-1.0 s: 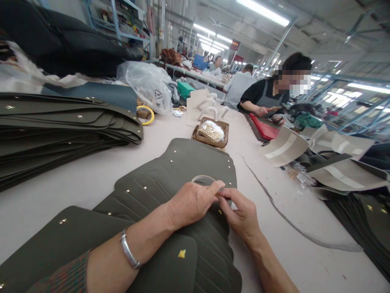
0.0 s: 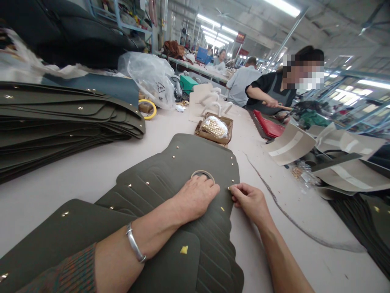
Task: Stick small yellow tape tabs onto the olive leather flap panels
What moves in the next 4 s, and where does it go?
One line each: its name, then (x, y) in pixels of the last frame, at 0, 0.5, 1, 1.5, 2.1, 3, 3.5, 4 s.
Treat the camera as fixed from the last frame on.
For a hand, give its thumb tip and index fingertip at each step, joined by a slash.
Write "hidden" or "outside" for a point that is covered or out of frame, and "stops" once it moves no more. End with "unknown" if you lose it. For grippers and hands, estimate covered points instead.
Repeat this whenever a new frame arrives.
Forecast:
left hand: (210, 193)/(212, 197) (212, 192)/(213, 196) (213, 188)/(214, 191) (220, 193)/(230, 176) (218, 194)/(218, 198) (207, 190)/(210, 195) (208, 190)/(209, 193) (207, 187)/(210, 190)
right hand: (230, 188)/(230, 192) (230, 186)/(232, 183) (229, 188)/(225, 190) (234, 192)/(230, 187) (228, 199)/(222, 201) (231, 180)/(231, 183) (234, 180)/(233, 182) (231, 192)/(229, 198)

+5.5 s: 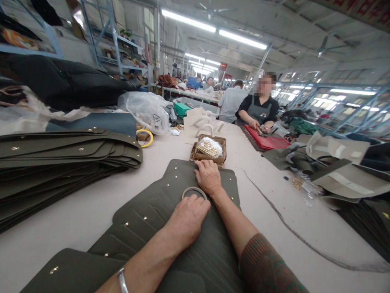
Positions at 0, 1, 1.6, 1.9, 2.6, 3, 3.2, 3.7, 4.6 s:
roll of yellow tape: (194, 196) (204, 218) (227, 226) (221, 225) (221, 221) (208, 217) (209, 217) (208, 217) (218, 220)
fanned stack of olive leather panels: (161, 236) (166, 280) outside stops
small yellow tape tab: hidden hidden (242, 234) (238, 237) (244, 241) (248, 261) (245, 258) (245, 283) (245, 283)
left hand: (201, 210)/(205, 215) (212, 240)/(215, 244) (237, 239)/(247, 222) (232, 240)/(240, 220) (240, 245)/(235, 251) (221, 234)/(222, 238) (220, 233)/(222, 238) (221, 233)/(223, 237) (226, 235)/(231, 238)
right hand: (197, 171)/(196, 164) (236, 195)/(231, 185) (253, 235)/(245, 228) (247, 245)/(240, 238) (244, 236)/(244, 242) (248, 259)/(250, 269) (246, 260)/(246, 268) (250, 251)/(246, 244) (250, 274)/(245, 280)

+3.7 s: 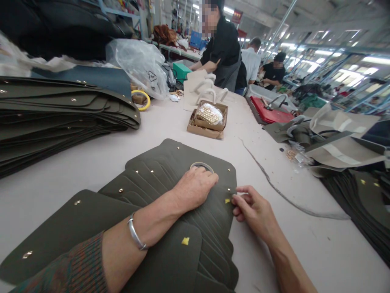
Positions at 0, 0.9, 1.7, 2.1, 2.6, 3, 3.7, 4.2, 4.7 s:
roll of yellow tape: (202, 171) (210, 172) (214, 180) (209, 176) (204, 172) (204, 172) (205, 169) (209, 174) (210, 175)
small yellow tape tab: hidden hidden (229, 193) (239, 193) (229, 191) (230, 191) (229, 196) (228, 200) (229, 201)
left hand: (211, 183)/(213, 186) (216, 183)/(220, 186) (223, 192)/(222, 195) (223, 188)/(219, 192) (213, 186)/(214, 190) (211, 185)/(213, 189) (217, 183)/(217, 185) (219, 183)/(220, 186) (219, 186)/(222, 188)
right hand: (234, 196)/(232, 193) (231, 209)/(227, 214) (235, 198)/(230, 199) (239, 189)/(239, 194) (231, 193)/(229, 196) (238, 189)/(235, 184) (229, 199)/(228, 205) (234, 200)/(232, 203) (236, 207)/(230, 207)

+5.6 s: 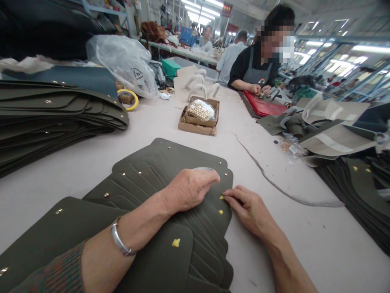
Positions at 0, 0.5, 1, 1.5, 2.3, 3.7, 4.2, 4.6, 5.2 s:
roll of yellow tape: (204, 174) (207, 176) (206, 176) (203, 172) (197, 172) (197, 168) (204, 171) (205, 172) (205, 175)
left hand: (212, 183)/(219, 183) (218, 190)/(230, 175) (216, 190)/(221, 187) (216, 185)/(214, 191) (205, 185)/(210, 186) (207, 178)/(211, 181) (214, 184)/(226, 167) (215, 186)/(222, 178) (217, 181)/(215, 185)
right hand: (229, 198)/(224, 199) (230, 190)/(225, 183) (229, 192)/(223, 195) (224, 186)/(221, 190) (226, 177)/(228, 181) (227, 192)/(226, 197) (231, 181)/(227, 177) (225, 184)/(219, 187) (227, 176)/(227, 180)

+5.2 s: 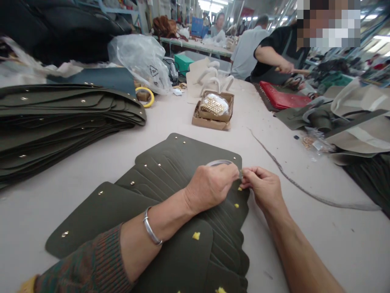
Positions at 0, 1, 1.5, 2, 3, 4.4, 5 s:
roll of yellow tape: (221, 168) (211, 163) (210, 163) (213, 163) (217, 164) (206, 162) (206, 162)
small yellow tape tab: (241, 173) (233, 177) (233, 177) hidden hidden (232, 177) (232, 177)
left hand: (233, 175)/(230, 179) (218, 176)/(222, 178) (217, 175)/(221, 179) (221, 172)/(224, 175) (227, 175)/(236, 164) (217, 173)/(219, 176) (217, 174)/(219, 176)
right hand: (242, 171)/(242, 175) (235, 176)/(232, 181) (237, 178)/(235, 181) (239, 182)/(228, 178) (238, 176)/(232, 173) (233, 158)/(234, 163) (234, 159)/(235, 162)

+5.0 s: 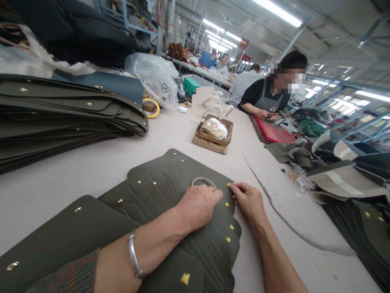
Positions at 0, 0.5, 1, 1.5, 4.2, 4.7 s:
roll of yellow tape: (204, 186) (205, 187) (207, 185) (207, 180) outside outside
fanned stack of olive leather panels: (157, 231) (157, 231) (157, 231) (157, 231) (142, 283) outside
left hand: (214, 201)/(216, 203) (217, 204)/(218, 205) (224, 195)/(227, 193) (225, 177)/(229, 174) unknown
right hand: (231, 186)/(230, 189) (230, 183)/(230, 186) (229, 181)/(230, 180) outside (160, 217)/(175, 204) unknown

